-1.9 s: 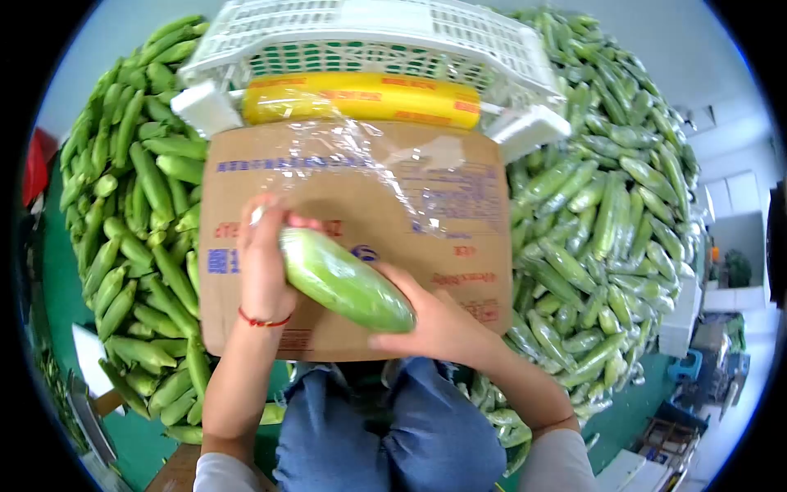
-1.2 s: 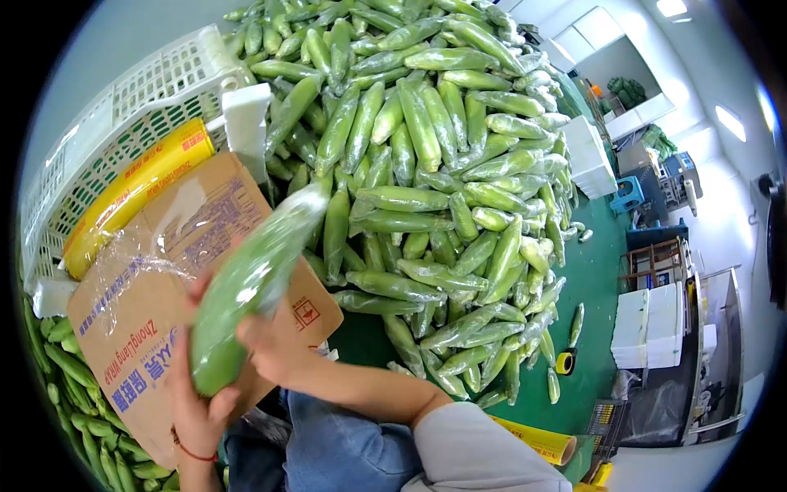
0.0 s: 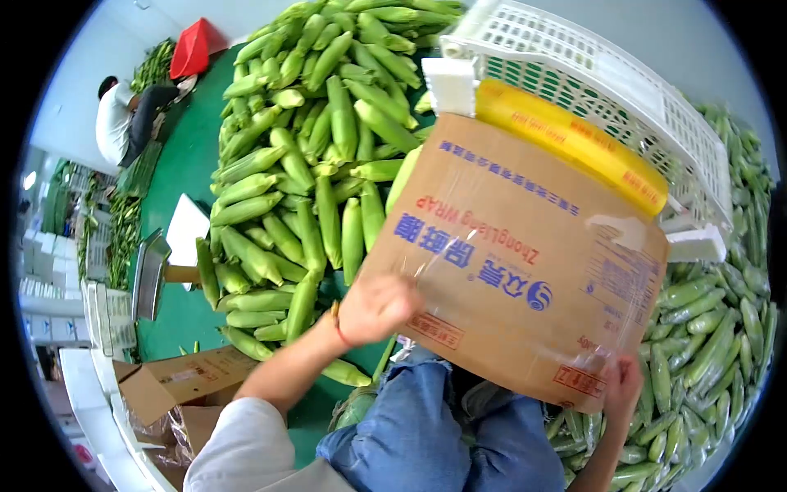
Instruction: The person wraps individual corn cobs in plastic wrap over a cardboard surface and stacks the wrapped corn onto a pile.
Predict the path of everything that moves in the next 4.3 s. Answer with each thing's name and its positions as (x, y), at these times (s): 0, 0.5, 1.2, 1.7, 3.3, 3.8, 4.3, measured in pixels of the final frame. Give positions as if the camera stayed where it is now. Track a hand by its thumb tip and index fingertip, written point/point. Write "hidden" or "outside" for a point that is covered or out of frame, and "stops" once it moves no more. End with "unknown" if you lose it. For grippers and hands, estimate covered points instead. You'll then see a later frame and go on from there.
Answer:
green corn cob: (301, 307) (292, 281) (544, 293) (550, 328) (509, 337) (562, 361) (674, 473)
left hand: (412, 311)/(415, 305) (303, 315)/(286, 297) (488, 337)/(499, 318) (525, 331)/(525, 292) (483, 244)/(484, 228) (473, 370)/(490, 315) (551, 363)/(586, 337)
right hand: (610, 365)/(609, 366) (580, 386)/(580, 386) (563, 311)/(586, 290) (555, 312)/(569, 317) (542, 383)/(539, 344) (674, 382)/(686, 326) (669, 466)/(667, 455)

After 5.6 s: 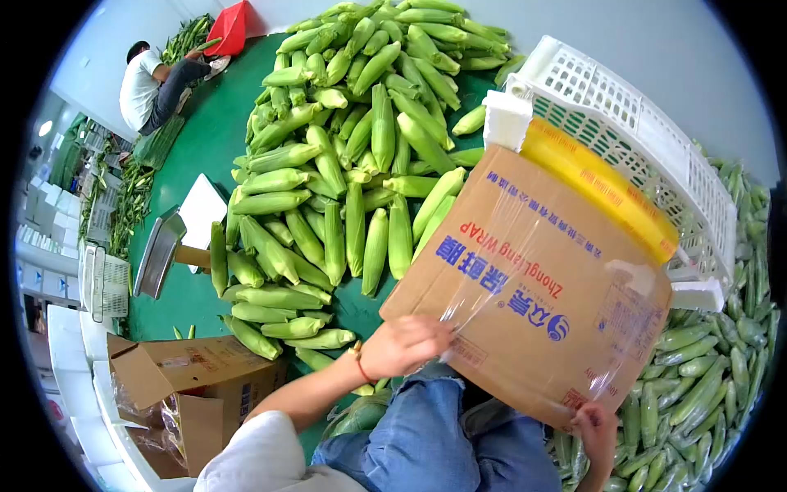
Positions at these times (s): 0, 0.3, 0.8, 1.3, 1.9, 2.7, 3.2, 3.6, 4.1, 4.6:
green corn cob: (334, 242) (334, 234) (392, 247) (565, 340) (576, 327) (599, 285) (531, 427) (600, 378) (583, 395) (643, 424)
left hand: (436, 347)/(445, 343) (348, 264)/(324, 247) (383, 282)/(380, 247) (538, 367)/(562, 336) (568, 319)/(575, 308) (595, 241)/(598, 217) (595, 241)/(602, 219) (619, 322)/(633, 297) (537, 326)/(541, 350) (593, 443)/(626, 404)
right hand: (583, 411)/(582, 412) (564, 419)/(564, 419) (563, 418)/(564, 419) (577, 359)/(594, 344) (587, 318)/(590, 321) (577, 306)/(603, 272) (539, 445)/(550, 411) (598, 362)/(557, 391) (640, 399)/(648, 381) (634, 426)/(630, 408)

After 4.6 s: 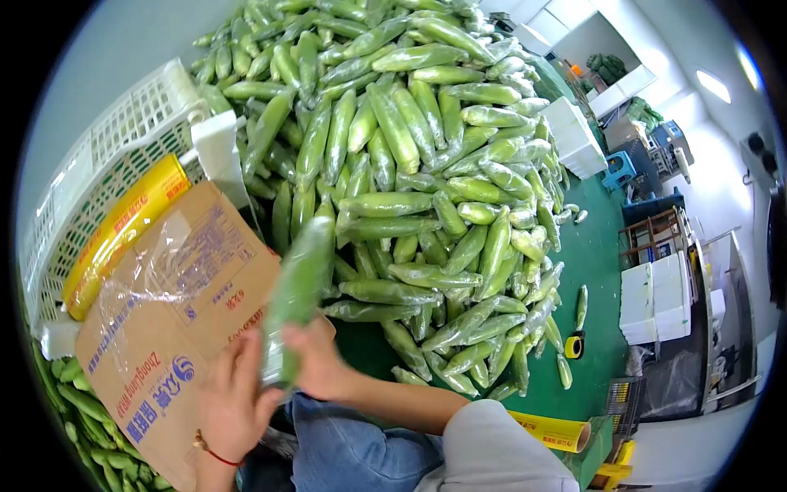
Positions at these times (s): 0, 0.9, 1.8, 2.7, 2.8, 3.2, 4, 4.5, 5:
green corn cob: outside outside outside (162, 397) (166, 389) (162, 378) (189, 414) (146, 367) (213, 390)
left hand: (277, 396)/(239, 343) (111, 357)/(98, 345) outside (196, 403)/(174, 386) (199, 432)/(174, 421) (146, 361)/(146, 362) (200, 421)/(172, 405) (143, 336)/(117, 291) (149, 382)/(120, 355)
right hand: (294, 314)/(275, 310) (184, 282)/(180, 266) (285, 343)/(289, 344) (190, 371)/(185, 345) (182, 369)/(179, 340) (167, 346)/(180, 330) (225, 415)/(190, 387) (174, 372)/(149, 348) (222, 412)/(237, 396)

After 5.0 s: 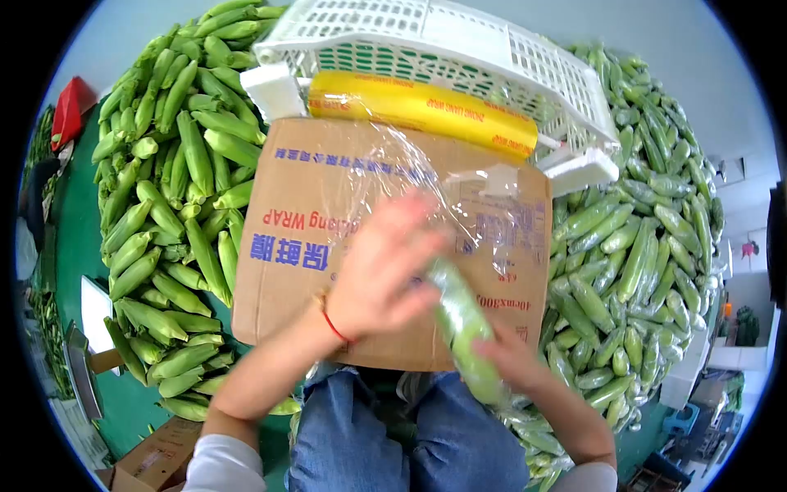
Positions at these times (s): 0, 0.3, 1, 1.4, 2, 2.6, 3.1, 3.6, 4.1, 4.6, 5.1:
green corn cob: (467, 330) (427, 312) (518, 342) (577, 405) hidden hidden hidden hidden hidden hidden hidden
green corn cob: (174, 364) (174, 364) (174, 364) (174, 364) (174, 364) (174, 364) (175, 365) (196, 298) (459, 301) (408, 266) (442, 305)
left hand: (437, 272)/(445, 223) (388, 214)/(395, 182) (424, 376)/(413, 306) (458, 356)/(480, 324) (337, 213)/(339, 191) (275, 372)/(267, 361) (190, 343)/(188, 372) (224, 349)/(207, 309) (385, 295)/(407, 259) (341, 194)/(338, 193) (414, 279)/(407, 230)
right hand: (463, 355)/(449, 342) (453, 288)/(392, 351) (611, 324)/(604, 271) (595, 412)/(586, 396) (480, 263)/(490, 233) (492, 342)/(491, 343) (491, 337)/(488, 335) (489, 340)/(485, 337) (462, 311)/(476, 285) (430, 255)/(453, 233) (425, 293)/(443, 266)

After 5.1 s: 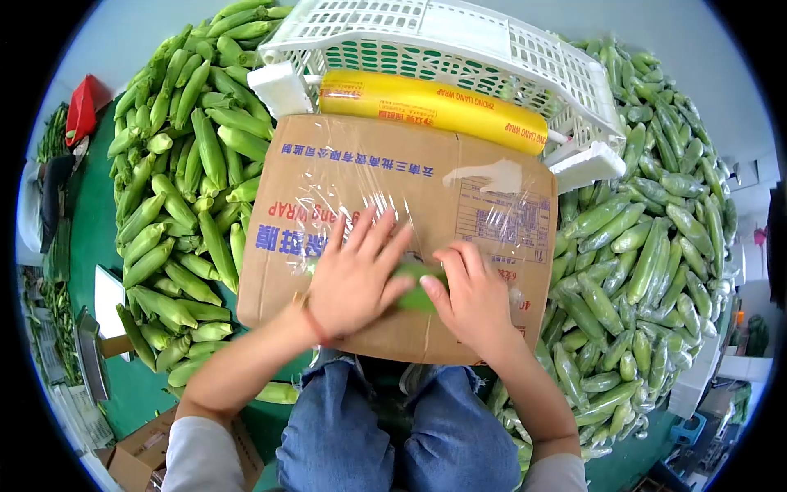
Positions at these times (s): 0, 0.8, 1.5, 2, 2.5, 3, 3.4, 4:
green corn cob: (412, 287) (429, 254) (473, 322) (366, 306) (541, 371) (610, 449) hidden hidden
left hand: (408, 269)/(403, 220) (405, 214)/(410, 165) (427, 264)/(443, 218) (305, 183)/(328, 161) (444, 342)/(443, 321) (490, 374)/(539, 343) (342, 294)/(356, 255) (310, 193)/(303, 192)
right hand: (419, 284)/(438, 257) (413, 279)/(418, 235) (462, 365)/(458, 334) (445, 361)/(404, 327) (656, 387)/(660, 370) (596, 435)/(589, 423) (573, 367)/(577, 355) (523, 245)/(523, 243)

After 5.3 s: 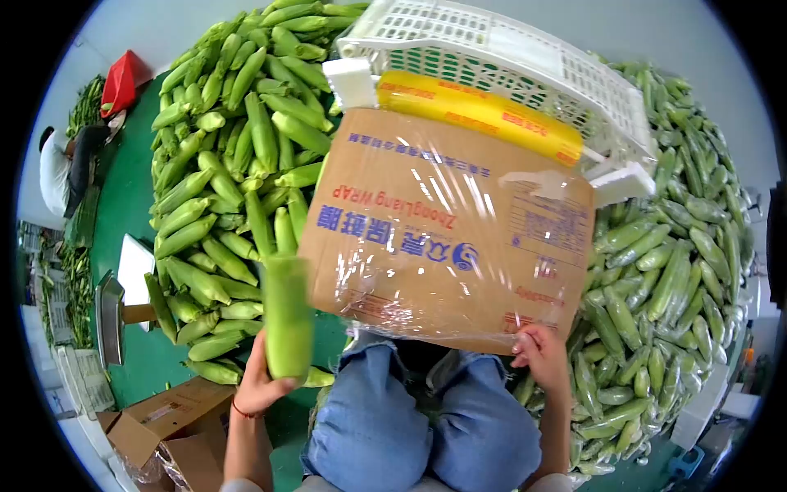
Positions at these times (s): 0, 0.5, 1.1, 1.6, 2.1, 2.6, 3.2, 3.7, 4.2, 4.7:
green corn cob: (287, 317) (475, 279) (459, 283) (462, 250) (460, 217) (459, 351) (461, 271) (529, 334) (513, 290) (613, 356)
left hand: (301, 377)/(293, 323) (445, 308)/(464, 257) (445, 272)/(445, 247) (457, 224)/(456, 202) (456, 183)/(459, 136) (459, 184)/(465, 151) (408, 198)/(417, 197) (474, 357)/(473, 295) (492, 342)/(497, 270) (605, 396)/(603, 335)
right hand: (522, 336)/(519, 336) (504, 290)/(508, 277) (485, 261)/(493, 268) (460, 277)/(471, 233) (462, 246)/(472, 203) (474, 374)/(486, 335) (471, 319)/(482, 278) (603, 301)/(605, 288) (544, 426)/(537, 434) (550, 453)/(542, 430)

